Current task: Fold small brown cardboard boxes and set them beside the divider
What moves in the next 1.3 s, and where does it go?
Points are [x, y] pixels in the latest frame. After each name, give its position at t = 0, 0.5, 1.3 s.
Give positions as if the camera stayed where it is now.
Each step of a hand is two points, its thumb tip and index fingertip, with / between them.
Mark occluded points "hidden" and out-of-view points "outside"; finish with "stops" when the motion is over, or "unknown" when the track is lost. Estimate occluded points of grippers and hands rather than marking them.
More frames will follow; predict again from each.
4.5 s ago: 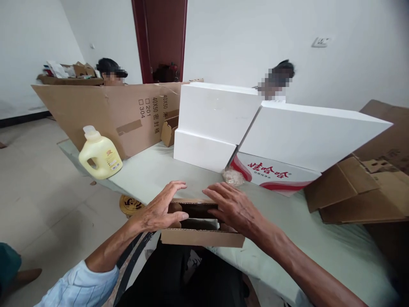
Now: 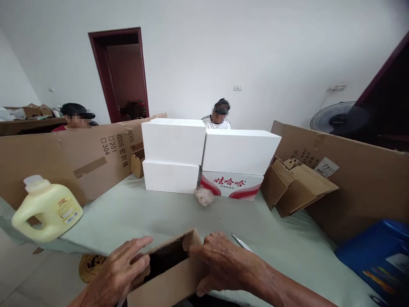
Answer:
small brown cardboard box: [167, 271] [174, 268] [188, 252]
left hand: [136, 259]/[147, 262] [128, 288]/[147, 262] [153, 255]/[151, 233]
right hand: [198, 295]/[191, 258] [201, 296]/[199, 257] [226, 260]/[238, 253]

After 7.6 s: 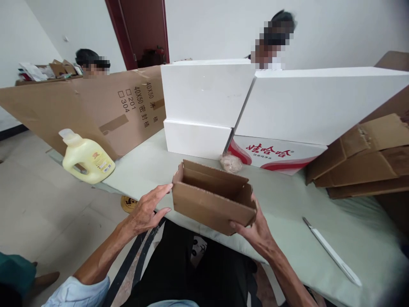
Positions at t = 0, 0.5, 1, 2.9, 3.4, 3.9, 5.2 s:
small brown cardboard box: [211, 199] [222, 219] [216, 218] [206, 209] [202, 211] [198, 212] [211, 210]
left hand: [168, 207]/[173, 186] [173, 221]/[192, 213] [175, 230]/[184, 185] [177, 212]/[191, 190] unknown
right hand: [230, 217]/[243, 186] [244, 197]/[233, 205] [259, 200]/[254, 207] [213, 214]/[212, 218] [362, 182]/[354, 188] [253, 166]/[251, 170] [236, 159]/[237, 162]

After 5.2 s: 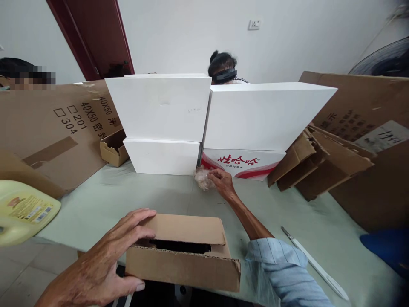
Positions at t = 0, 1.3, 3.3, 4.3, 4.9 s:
small brown cardboard box: [182, 252] [184, 252] [183, 250] [172, 278] [170, 281]
left hand: [127, 270]/[152, 238] [128, 269]/[152, 238] [138, 271]/[154, 237] [128, 260]/[151, 238] [117, 274]/[157, 249]

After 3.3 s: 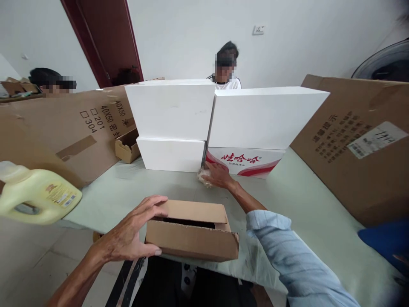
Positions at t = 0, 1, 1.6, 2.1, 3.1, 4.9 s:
small brown cardboard box: [190, 229] [181, 249] [176, 261] [190, 256] [392, 215] hidden
left hand: [153, 244]/[167, 217] [149, 228]/[166, 215] [140, 240]/[170, 224] [146, 255]/[138, 228] [159, 221]/[156, 214] [136, 151]/[132, 141]

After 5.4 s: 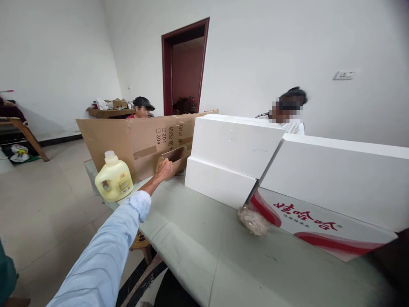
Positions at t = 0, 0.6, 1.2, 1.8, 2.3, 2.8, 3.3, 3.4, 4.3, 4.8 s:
small brown cardboard box: [174, 162] [188, 220] [232, 270] [235, 304] [230, 292] [227, 275] [222, 274] [223, 274] [225, 274] [230, 279]
left hand: [176, 167]/[173, 163] [157, 210]/[153, 219] [183, 260]/[192, 217] [189, 285]/[208, 256] [203, 289]/[209, 242] [209, 245]/[210, 239] [207, 239]/[219, 242] [210, 252]/[219, 245] [198, 299]/[217, 257] [195, 294]/[217, 262]

